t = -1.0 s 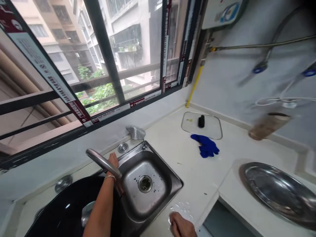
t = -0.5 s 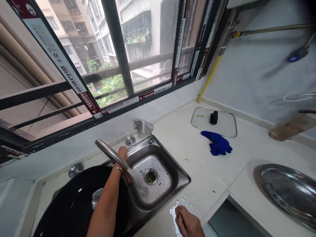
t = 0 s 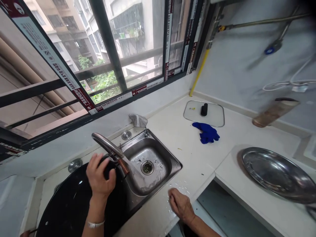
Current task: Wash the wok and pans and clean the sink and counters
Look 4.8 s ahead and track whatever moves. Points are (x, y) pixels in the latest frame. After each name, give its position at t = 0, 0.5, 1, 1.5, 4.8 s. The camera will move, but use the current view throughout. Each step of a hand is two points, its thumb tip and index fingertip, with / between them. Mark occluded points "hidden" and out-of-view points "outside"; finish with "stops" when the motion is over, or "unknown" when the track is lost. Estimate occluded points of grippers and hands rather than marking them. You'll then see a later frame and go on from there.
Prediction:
curved steel faucet: (104, 142) (104, 129) (110, 121) (106, 125) hidden
blue cloth: (207, 132) (207, 132) (207, 132) (207, 132) (250, 189)
left hand: (111, 168)/(108, 158) (128, 143)/(133, 141) (131, 128)/(133, 128) (132, 133)/(134, 132) unknown
right hand: (174, 197)/(170, 198) (175, 197)/(170, 199) (174, 196)/(170, 197) (173, 196)/(170, 195) (241, 181)/(239, 173)

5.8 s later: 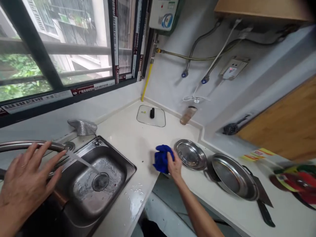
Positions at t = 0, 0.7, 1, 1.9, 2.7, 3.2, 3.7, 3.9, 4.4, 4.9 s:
curved steel faucet: (27, 145) (14, 151) (14, 151) (14, 151) (15, 161) (8, 163) (19, 156) (19, 154) (21, 153) (21, 153)
blue cloth: (162, 159) (110, 189) (130, 189) (110, 216) (134, 165) stops
left hand: (60, 170)/(63, 151) (8, 225)/(11, 204) outside outside (53, 171)/(47, 173) (47, 169)/(49, 177) (43, 169)/(51, 175) (44, 178)/(48, 177) outside outside
right hand: (167, 154)/(167, 149) (111, 175)/(112, 171) (130, 185)/(132, 176) (112, 205)/(107, 197) (123, 176)/(119, 172) (120, 185)/(117, 189) (122, 189)/(122, 193) (122, 190)/(123, 196) outside outside

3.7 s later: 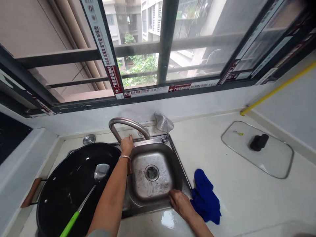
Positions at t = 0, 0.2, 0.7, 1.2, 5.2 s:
steel spatula with green handle: (87, 197) (87, 197) (83, 208) (112, 198) (92, 202)
grey scouring cloth: (163, 122) (163, 122) (163, 122) (163, 122) (148, 184)
left hand: (131, 136)/(133, 142) (131, 143)/(132, 142) outside outside (88, 204)/(87, 202)
right hand: (172, 196)/(170, 200) (172, 198)/(169, 202) (118, 234)/(116, 233) (110, 223)/(111, 205) (154, 180)/(157, 173)

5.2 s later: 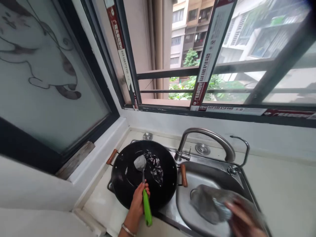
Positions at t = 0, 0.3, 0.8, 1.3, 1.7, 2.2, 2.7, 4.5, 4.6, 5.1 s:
steel spatula with green handle: (144, 184) (141, 170) (142, 167) (139, 163) (139, 158) (140, 164) (137, 163) (144, 170) (144, 169) (121, 161)
grey scouring cloth: (215, 204) (154, 173) (151, 164) (147, 168) (146, 163) (144, 167) (140, 160) (156, 178) (155, 174) (152, 173)
left hand: (145, 183)/(145, 182) (144, 171)/(142, 168) (147, 169)/(143, 167) (139, 158)/(141, 161) (135, 151)/(138, 159) (134, 150)/(134, 151) (131, 150)/(134, 149) (128, 154)/(129, 147) (124, 154)/(124, 146) (110, 154)/(104, 145)
right hand: (229, 204)/(231, 200) (156, 164)/(155, 164) (154, 173)/(149, 169) (144, 166)/(145, 167) (148, 163)/(145, 174) (144, 173)/(145, 180) (137, 164)/(137, 173) (142, 175)/(140, 173) (143, 172)/(140, 171) (154, 172)/(151, 162)

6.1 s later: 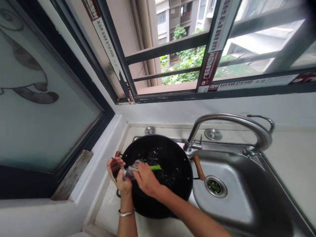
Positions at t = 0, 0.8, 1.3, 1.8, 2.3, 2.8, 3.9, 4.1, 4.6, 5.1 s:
steel spatula with green handle: (137, 170) (128, 162) (149, 165) (131, 170) (156, 179) (154, 185) (147, 188) (144, 186) (152, 192) (143, 182)
grey scouring cloth: (134, 170) (162, 173) (128, 162) (166, 168) (165, 171) (159, 175) (161, 159) (157, 169) (157, 166) (158, 166)
left hand: (121, 169)/(112, 160) (110, 167)/(97, 158) (121, 164)/(118, 156) (104, 163)/(102, 153) (138, 160)/(143, 159) (158, 183)/(160, 184) (151, 211)/(149, 202) (148, 211)/(143, 200) (149, 218)/(148, 203) (142, 210)/(139, 197)
right hand: (137, 171)/(135, 166) (159, 177)/(154, 173) (134, 166)/(133, 164) (162, 170)/(158, 163) (169, 193)/(168, 188) (163, 177)/(162, 177) (162, 162)/(160, 157) (161, 173)/(158, 171) (147, 167)/(148, 165) (160, 173)/(155, 167)

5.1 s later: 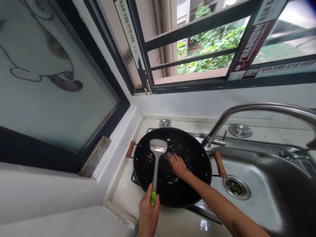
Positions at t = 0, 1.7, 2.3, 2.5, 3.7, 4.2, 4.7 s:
steel spatula with green handle: (156, 171) (167, 168) (231, 201) outside outside stops
grey scouring cloth: (171, 158) outside outside stops
sink strainer with green scraps: (236, 187) (236, 187) (236, 187) (236, 187) (236, 187) (235, 181) (242, 181)
left hand: (155, 195)/(152, 184) (183, 194)/(178, 181) outside outside unknown
right hand: (173, 165)/(168, 159) outside outside unknown

